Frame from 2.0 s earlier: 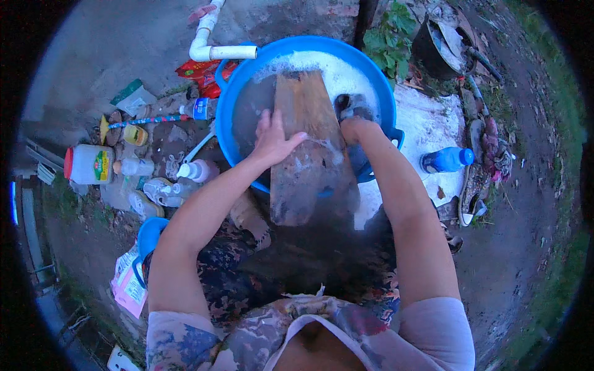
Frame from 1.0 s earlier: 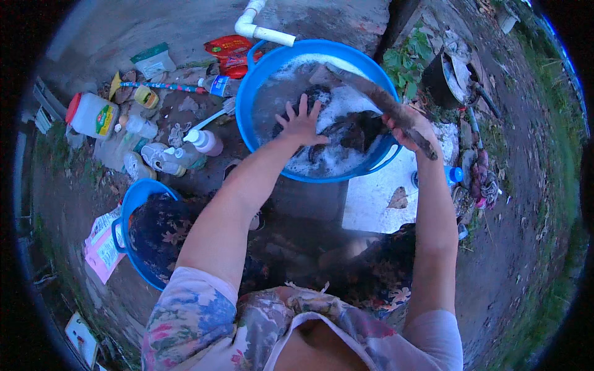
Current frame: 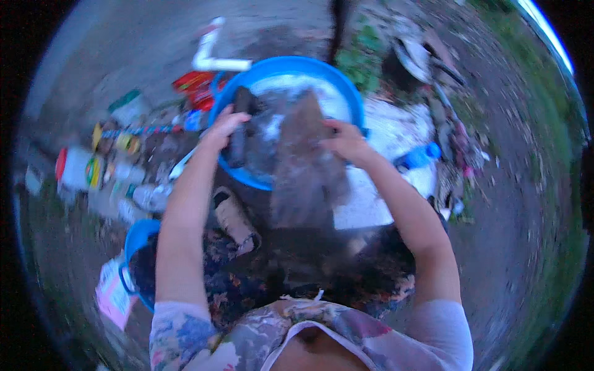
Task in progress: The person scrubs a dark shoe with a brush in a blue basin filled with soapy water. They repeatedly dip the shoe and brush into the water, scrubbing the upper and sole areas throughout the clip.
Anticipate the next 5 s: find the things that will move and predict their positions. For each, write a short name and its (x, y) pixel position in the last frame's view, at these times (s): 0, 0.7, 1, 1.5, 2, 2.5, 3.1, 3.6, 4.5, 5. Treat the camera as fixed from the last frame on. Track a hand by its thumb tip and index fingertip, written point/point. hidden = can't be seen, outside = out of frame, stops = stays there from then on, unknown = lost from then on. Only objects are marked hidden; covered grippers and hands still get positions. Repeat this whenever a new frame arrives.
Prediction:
wooden board: (306, 162) (277, 161) stops
dark shoe: (241, 125) (291, 120) (292, 118) (299, 117) (291, 117) (255, 110) (251, 106) (252, 116) (275, 97) (286, 105)
wooden scrub brush: hidden (338, 146) (338, 146) (351, 170) (359, 168) (391, 139) (372, 115) (362, 116) (365, 112) (358, 117)
left hand: (249, 115)/(242, 105) (283, 121)/(286, 96) (285, 124)/(288, 102) (298, 135)/(295, 115) (282, 149)/(278, 109) (253, 111)/(246, 107) (246, 108)/(243, 99) (269, 105)/(256, 101) (290, 117)/(295, 116) (277, 141)/(283, 130)
right hand: (322, 143)/(324, 124) (445, 195)/(443, 195) (383, 188)/(378, 181) (335, 171)/(339, 175) (361, 176)/(363, 177) (397, 159)/(393, 150) (386, 136)/(371, 126) (376, 132)/(361, 125) (373, 126)/(360, 119) (360, 133)/(357, 123)

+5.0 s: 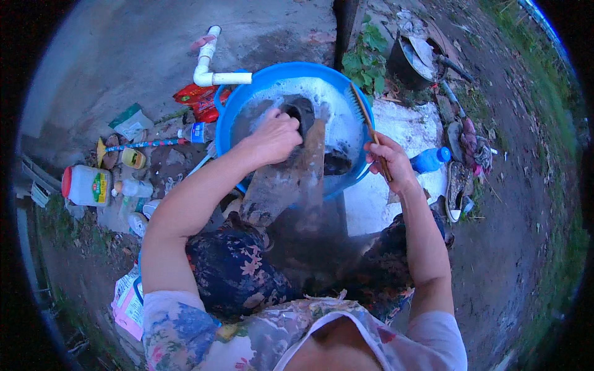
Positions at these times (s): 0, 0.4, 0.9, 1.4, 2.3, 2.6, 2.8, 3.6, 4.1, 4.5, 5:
dark shoe: (295, 121) (286, 122) (289, 125) (294, 128) (294, 131) (293, 130) (293, 131) (288, 126) (274, 124) (282, 116) (277, 117)
wooden scrub brush: (369, 128) (319, 126) (306, 130) (305, 130) (298, 133) (306, 105) (289, 131) (303, 121) (339, 114) (335, 132) (328, 125)
left hand: (286, 155)/(292, 143) (292, 144)/(284, 134) (289, 136)/(279, 122) (298, 158)/(301, 147) (294, 162)/(300, 154) (297, 159)/(303, 149) (293, 164)/(300, 157) (292, 156)/(298, 150) (264, 131)/(263, 129) (260, 134)/(262, 131) (269, 129)/(273, 115)
right hand: (372, 145)/(368, 133) (323, 143)/(329, 116) (312, 150)/(314, 126) (318, 145)/(315, 124) (314, 141)/(310, 126) (312, 118)/(315, 106) (306, 145)/(304, 130) (316, 135)/(313, 118) (337, 120)/(346, 117) (333, 130)/(332, 133) (315, 141)/(319, 141)

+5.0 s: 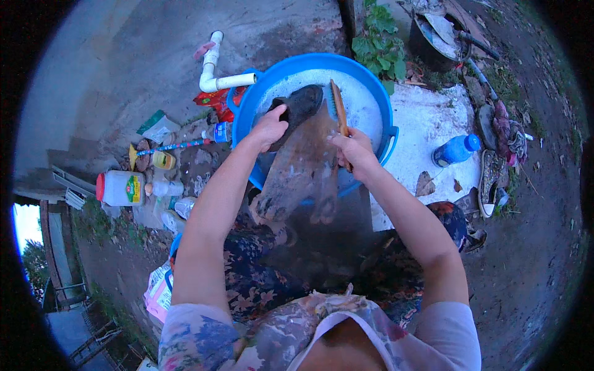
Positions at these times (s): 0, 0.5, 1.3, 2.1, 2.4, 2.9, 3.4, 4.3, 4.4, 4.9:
wooden scrub brush: (342, 116) (321, 120) (359, 101) (341, 96) (351, 101) (333, 86) (295, 105) (316, 116) (320, 96) (312, 112)
left hand: (285, 125)/(289, 110) (297, 133)/(294, 124) unknown
right hand: (328, 134)/(335, 133) (312, 144)/(322, 133) (350, 114)/(367, 101) (340, 105)/(349, 90) (344, 108)/(360, 102) (337, 101)/(342, 77) (313, 128)/(310, 97) (325, 137)/(334, 112) (325, 120)/(335, 97) (315, 133)/(325, 110)

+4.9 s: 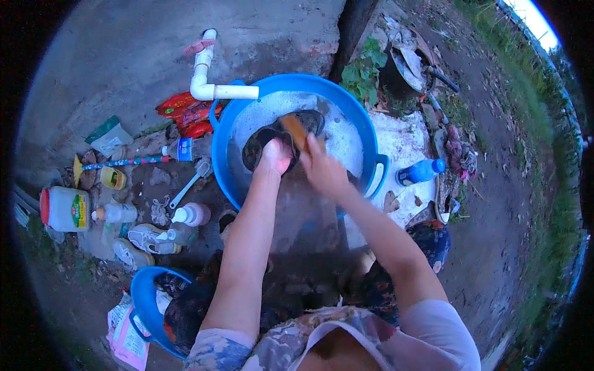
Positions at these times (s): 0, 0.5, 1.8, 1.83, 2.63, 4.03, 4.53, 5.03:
wooden scrub brush: (299, 134) (300, 144) (315, 119) (312, 120) (305, 124) (306, 148) (279, 146) (295, 122)
left hand: (278, 125)/(289, 119) (278, 127)/(290, 122) (280, 126)/(282, 127) (275, 127)/(277, 127) (268, 124)/(276, 125) (255, 121)/(268, 123) (250, 123)/(269, 123) (263, 124)/(279, 126)
right hand: (303, 156)/(312, 134) (307, 170)/(315, 144) (314, 136)/(324, 119) (310, 144)/(319, 125) (307, 147)/(314, 124) (313, 163)/(321, 144) (292, 163)/(296, 139) (302, 141)/(306, 119)

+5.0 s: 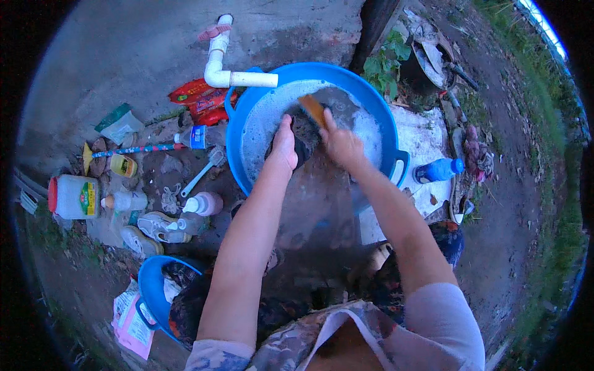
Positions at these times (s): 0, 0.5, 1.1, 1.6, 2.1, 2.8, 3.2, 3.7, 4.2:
dark shoe: (302, 133) (303, 131) (309, 135) (309, 134) (312, 138) (315, 134) (307, 134) (323, 133) (326, 148)
wooden scrub brush: (316, 113) (299, 130) (327, 101) (347, 97) (319, 138) (365, 103) (335, 138) (372, 89) (372, 134)
left hand: (283, 114)/(298, 117) (283, 115)/(296, 117) (295, 116)/(305, 119) (322, 130)/(325, 134) (299, 129)/(326, 127) (308, 123)/(325, 123) (285, 125)/(308, 122) (306, 113)/(318, 115) (314, 123)/(308, 127)
right hand: (322, 134)/(327, 112) (316, 147)/(322, 124) (328, 122)/(335, 105) (347, 113)/(356, 99) (326, 161)/(337, 135) (358, 122)/(371, 108) (345, 162)/(351, 140) (365, 109)/(380, 94) (364, 141)/(368, 133)

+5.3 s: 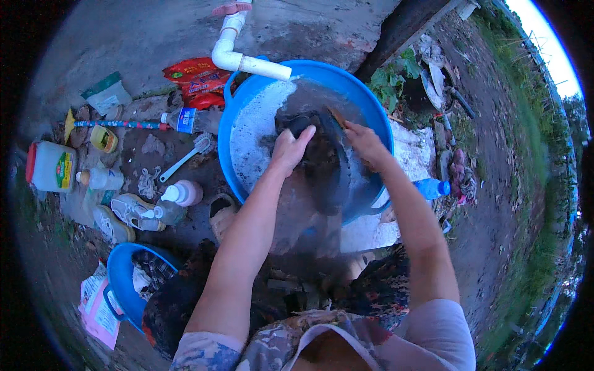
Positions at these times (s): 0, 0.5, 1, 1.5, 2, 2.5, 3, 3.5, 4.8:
dark shoe: (320, 156) (331, 153) (325, 143) (333, 144) (319, 133) (325, 131) (337, 127) (310, 120) (313, 131)
wooden scrub brush: (341, 122) (321, 113) (335, 141) (321, 137) (337, 103) (355, 104) (320, 112) (357, 117) (350, 140)
left hand: (308, 129)/(305, 128) (307, 123)/(319, 122) (307, 128)/(319, 128) (298, 121)/(310, 122) (295, 119)/(316, 120) (295, 120)/(318, 123) (290, 119)/(309, 119) (323, 136)/(314, 119) (304, 110)/(306, 115)
right hand: (346, 130)/(347, 119) (339, 140)/(336, 115) (340, 163)/(341, 135) (331, 166)/(335, 139) (341, 116)/(344, 103) (348, 122)/(357, 105) (326, 134)/(333, 113) (347, 131)/(353, 119) (354, 146)/(358, 132)

